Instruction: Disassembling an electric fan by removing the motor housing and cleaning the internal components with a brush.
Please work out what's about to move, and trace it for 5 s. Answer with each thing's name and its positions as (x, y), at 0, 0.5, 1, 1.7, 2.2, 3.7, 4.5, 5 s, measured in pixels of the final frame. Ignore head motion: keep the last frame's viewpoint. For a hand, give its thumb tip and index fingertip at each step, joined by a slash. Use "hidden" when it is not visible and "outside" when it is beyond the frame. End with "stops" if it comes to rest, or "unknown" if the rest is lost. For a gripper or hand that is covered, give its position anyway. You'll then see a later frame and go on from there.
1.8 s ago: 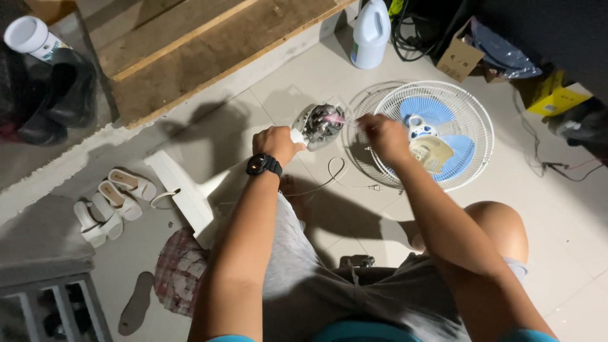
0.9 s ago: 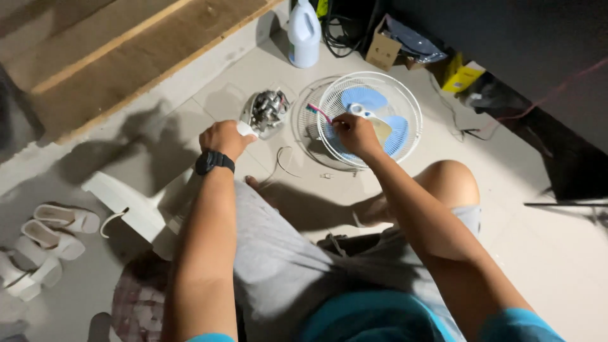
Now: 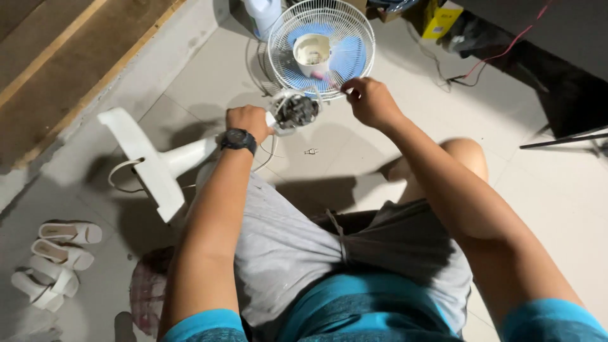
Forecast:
white fan stand with exposed motor: (270, 121) (272, 118) (254, 121) (249, 125) (251, 128) (248, 122) stops
pink toothbrush: (333, 84) (315, 106) (308, 111) (307, 108) (291, 105) (302, 115) (293, 109) (291, 112)
left hand: (272, 129)/(259, 123) (274, 127)/(262, 122) (258, 131)/(244, 125) (258, 133)/(241, 129) (260, 134)/(242, 130) (256, 127)/(238, 126) stops
right hand: (350, 96)/(342, 88) (329, 116)/(324, 111) (326, 114)/(321, 112) (321, 113)/(320, 109) (310, 110)/(307, 105) (316, 122)/(321, 120) (305, 114)/(311, 115) (306, 119)/(308, 118)

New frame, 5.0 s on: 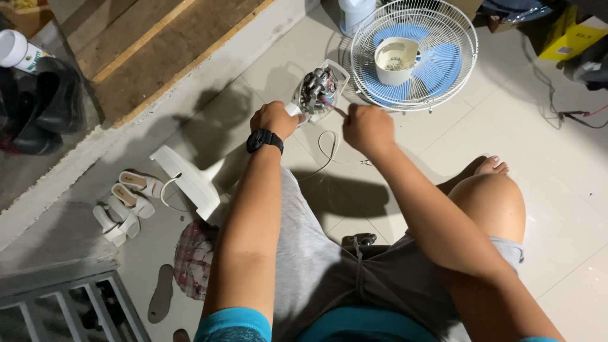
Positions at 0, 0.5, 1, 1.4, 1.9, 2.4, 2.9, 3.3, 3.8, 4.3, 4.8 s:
white fan stand with exposed motor: (293, 110) (291, 113) (285, 112) (285, 111) (279, 112) (280, 115) (279, 116) (275, 121) (278, 120) (277, 118) (283, 113)
pink toothbrush: (337, 110) (336, 108) (332, 115) (364, 98) (344, 106) (330, 110) (341, 103) (330, 108) (314, 118) (323, 120) (347, 122)
left hand: (300, 117)/(283, 112) (297, 119)/(281, 114) (296, 118)/(283, 118) (294, 116)/(283, 119) (288, 118)/(276, 120) (289, 122)/(277, 123) (289, 122)/(275, 123) (283, 126)/(273, 127) (284, 124)/(273, 124) (284, 123)/(272, 121) (287, 117)/(274, 114)
right hand: (350, 120)/(354, 119) (350, 118)/(355, 120) (347, 123)/(347, 121) (384, 103)/(385, 103) (366, 108)/(364, 110) (346, 111)/(344, 110) (368, 101)/(363, 100) (347, 108)/(345, 106) (327, 126)/(325, 126) (341, 126)/(343, 125) (361, 134)/(361, 132)

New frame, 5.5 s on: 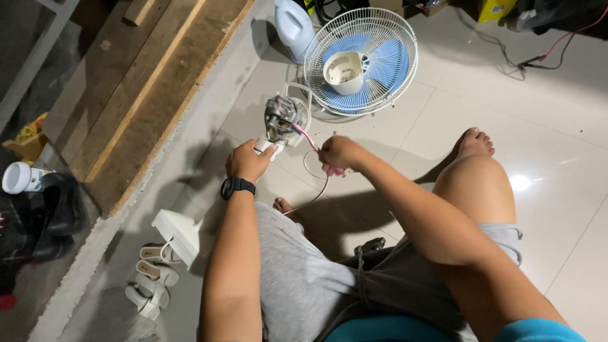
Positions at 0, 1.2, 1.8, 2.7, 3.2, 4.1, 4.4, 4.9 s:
white fan stand with exposed motor: (265, 146) (269, 144) (272, 144) (274, 146) (276, 147) (283, 147) (286, 144) (281, 139)
pink toothbrush: (310, 141) (326, 133) (325, 126) (335, 140) (339, 120) (351, 121) (361, 131) (361, 119)
left hand: (272, 147)/(257, 148) (278, 146)/(263, 146) (281, 148)/(265, 146) (283, 151)/(266, 142) (284, 153)/(272, 149) (290, 154)/(279, 150) (292, 151)/(282, 148) (288, 147)/(276, 145)
right hand: (324, 156)/(324, 164) (345, 151)/(346, 149) (341, 139)/(341, 139) (356, 152)/(355, 155) (360, 137)/(359, 136) (374, 134)/(372, 130) (392, 144)/(396, 150) (378, 134)/(373, 132)

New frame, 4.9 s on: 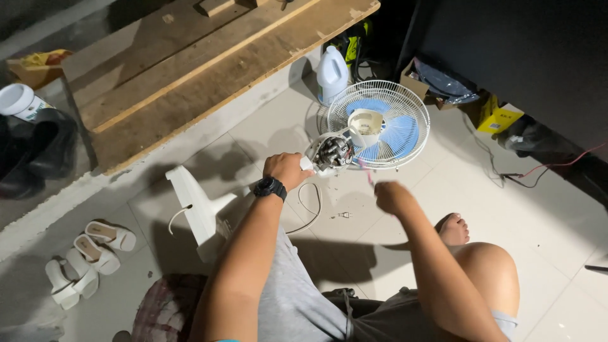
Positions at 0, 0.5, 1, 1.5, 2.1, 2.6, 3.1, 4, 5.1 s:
white fan stand with exposed motor: (306, 163) (306, 162) (307, 163) (308, 162) (308, 166) (308, 167) (310, 167) (312, 174) (274, 187)
pink toothbrush: (371, 179) (368, 170) (362, 158) (354, 162) (371, 154) (357, 160) (373, 157) (363, 156) (339, 158)
left hand: (310, 172)/(298, 166) (307, 170)/(297, 165) (307, 170)/(298, 165) (308, 170)/(299, 165) (309, 173)/(298, 169) (309, 175)/(299, 169) (305, 174)/(299, 166) (301, 171)/(302, 170) (306, 177)/(308, 177)
right hand: (380, 197)/(375, 194) (387, 190)/(383, 185) (383, 167)/(377, 167) (374, 168)/(365, 166) (388, 160)/(383, 157) (376, 165)/(372, 164) (389, 163)/(386, 162) (383, 150)/(376, 153) (362, 156)/(355, 157)

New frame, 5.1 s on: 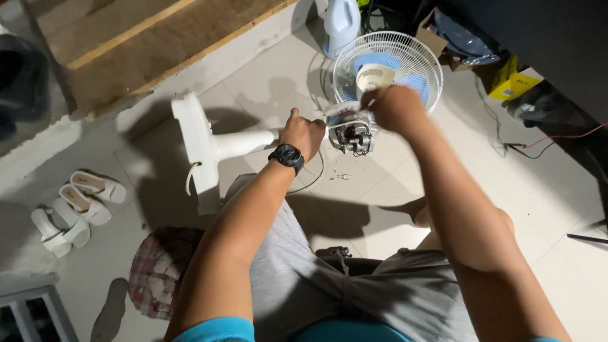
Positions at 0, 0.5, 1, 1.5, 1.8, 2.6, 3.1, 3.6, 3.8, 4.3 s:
white fan stand with exposed motor: (274, 139) (271, 134) (269, 135) (265, 139) (264, 141) (308, 130) (300, 125) (291, 123) stops
pink toothbrush: (348, 110) (365, 102) (350, 123) (381, 100) (377, 106) (357, 120) (374, 123) (363, 104) (364, 107) (366, 101)
left hand: (309, 129)/(312, 130) (309, 126)/(307, 131) (305, 129)/(307, 131) (300, 129)/(304, 128) (303, 134)/(302, 129) (302, 134)/(299, 128) (295, 133)/(290, 122) (289, 127)/(281, 121) (289, 129)/(280, 123) (289, 133)/(281, 126)
right hand: (374, 110)/(366, 110) (383, 93)/(376, 98) (370, 110)/(359, 117) (397, 105)/(389, 101) (399, 108)/(397, 108) (382, 116)/(375, 116) (395, 126)/(395, 124) (384, 112)/(381, 109) (387, 113)/(383, 112) (386, 104)/(374, 103)

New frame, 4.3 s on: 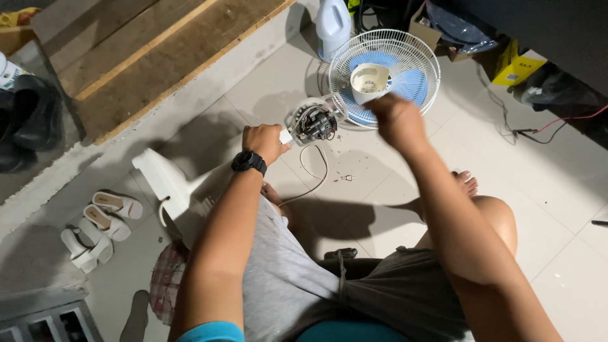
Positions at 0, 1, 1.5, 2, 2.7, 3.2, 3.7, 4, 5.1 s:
white fan stand with exposed motor: (285, 136) (298, 127) (293, 125) (294, 129) (291, 127) (287, 128) (288, 128) (286, 128) (283, 130)
pink toothbrush: (355, 106) (342, 126) (345, 127) (342, 111) (349, 120) (328, 118) (339, 108) (369, 89) (352, 127)
left hand: (287, 145)/(278, 139) (303, 136)/(294, 129) (297, 134)/(288, 126) (300, 137)/(290, 131) (297, 138)/(288, 133) (293, 137)/(284, 137) (294, 138)/(285, 135) (291, 139)/(282, 136) (287, 140)/(277, 137)
right hand: (375, 108)/(364, 108) (368, 127)/(366, 129) (370, 141)/(364, 133) (350, 122)/(344, 122) (375, 121)/(371, 119) (344, 132)/(340, 132) (360, 112)/(358, 111) (394, 101)/(388, 95) (374, 133)/(374, 130)

